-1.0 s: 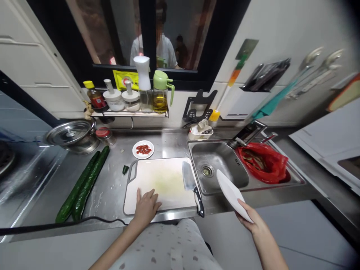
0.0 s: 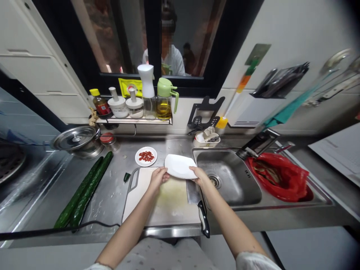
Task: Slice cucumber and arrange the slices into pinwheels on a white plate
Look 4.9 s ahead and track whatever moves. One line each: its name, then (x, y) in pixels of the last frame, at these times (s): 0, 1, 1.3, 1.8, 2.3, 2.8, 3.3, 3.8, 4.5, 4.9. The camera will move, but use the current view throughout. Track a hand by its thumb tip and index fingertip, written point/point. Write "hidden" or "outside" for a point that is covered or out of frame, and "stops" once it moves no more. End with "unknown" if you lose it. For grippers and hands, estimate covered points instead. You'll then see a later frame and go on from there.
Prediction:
white square plate: (181, 167) (172, 157) stops
black-handled cleaver: (198, 202) (198, 202) (198, 202) (198, 202) (198, 202) (198, 202) (196, 197) (196, 197) (195, 200) (190, 197)
short cucumber piece: (127, 177) (127, 177) (127, 177) (127, 177) (127, 177) (127, 176) (127, 173) (137, 173) (154, 192) (153, 192)
right hand: (188, 167)/(188, 166) (180, 156)/(185, 156) (180, 156)/(185, 155) (179, 156)/(185, 155) (181, 154)/(187, 152) (196, 181)/(196, 180) (196, 200)/(198, 194) (195, 201)/(199, 191) (196, 203)/(198, 201) (194, 201)/(194, 200)

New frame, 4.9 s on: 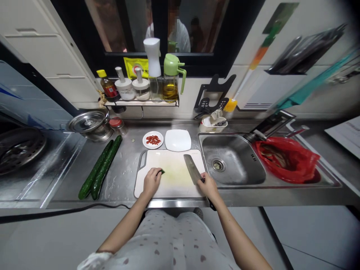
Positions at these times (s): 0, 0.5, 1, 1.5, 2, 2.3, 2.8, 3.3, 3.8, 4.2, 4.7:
black-handled cleaver: (196, 176) (182, 174) (171, 180) (170, 177) (169, 176) stops
right hand: (200, 179)/(200, 178) (186, 179)/(187, 180) (176, 183)/(176, 183) (178, 185)/(175, 184) (177, 184)/(174, 183) (175, 182)/(172, 182) (176, 182)/(173, 182) (175, 181)/(172, 181) stops

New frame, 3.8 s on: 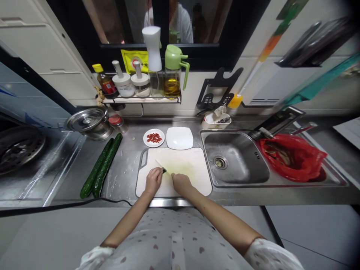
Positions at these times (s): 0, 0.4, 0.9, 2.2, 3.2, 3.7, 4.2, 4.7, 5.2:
black-handled cleaver: (169, 173) (169, 173) (169, 173) (171, 173) (172, 173) (166, 169) (168, 171) (175, 179) (179, 178)
right hand: (176, 179)/(173, 178) (176, 179)/(172, 178) (176, 178)/(172, 178) (178, 182)/(175, 180) (178, 182)/(175, 180) (173, 176)/(170, 174) (175, 177)/(171, 176) (181, 185)/(179, 184) (187, 182)/(184, 180)

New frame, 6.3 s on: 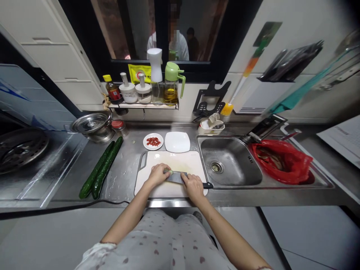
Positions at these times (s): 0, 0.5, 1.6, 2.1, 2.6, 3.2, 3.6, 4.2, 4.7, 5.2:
black-handled cleaver: (182, 178) (183, 176) (186, 176) (181, 170) (173, 171) (169, 174) (169, 175) (168, 174) stops
thin cucumber slice: (169, 172) (155, 157) (152, 155) stops
left hand: (170, 172)/(171, 170) (153, 157)/(153, 156) (149, 155)/(150, 155) (156, 168)/(157, 167) (159, 172)/(161, 169) stops
right hand: (185, 180)/(181, 174) (190, 181)/(187, 173) (192, 182)/(190, 175) (186, 177)/(185, 176) (177, 176)/(177, 174) (174, 178)/(174, 178) (173, 179)/(173, 179) stops

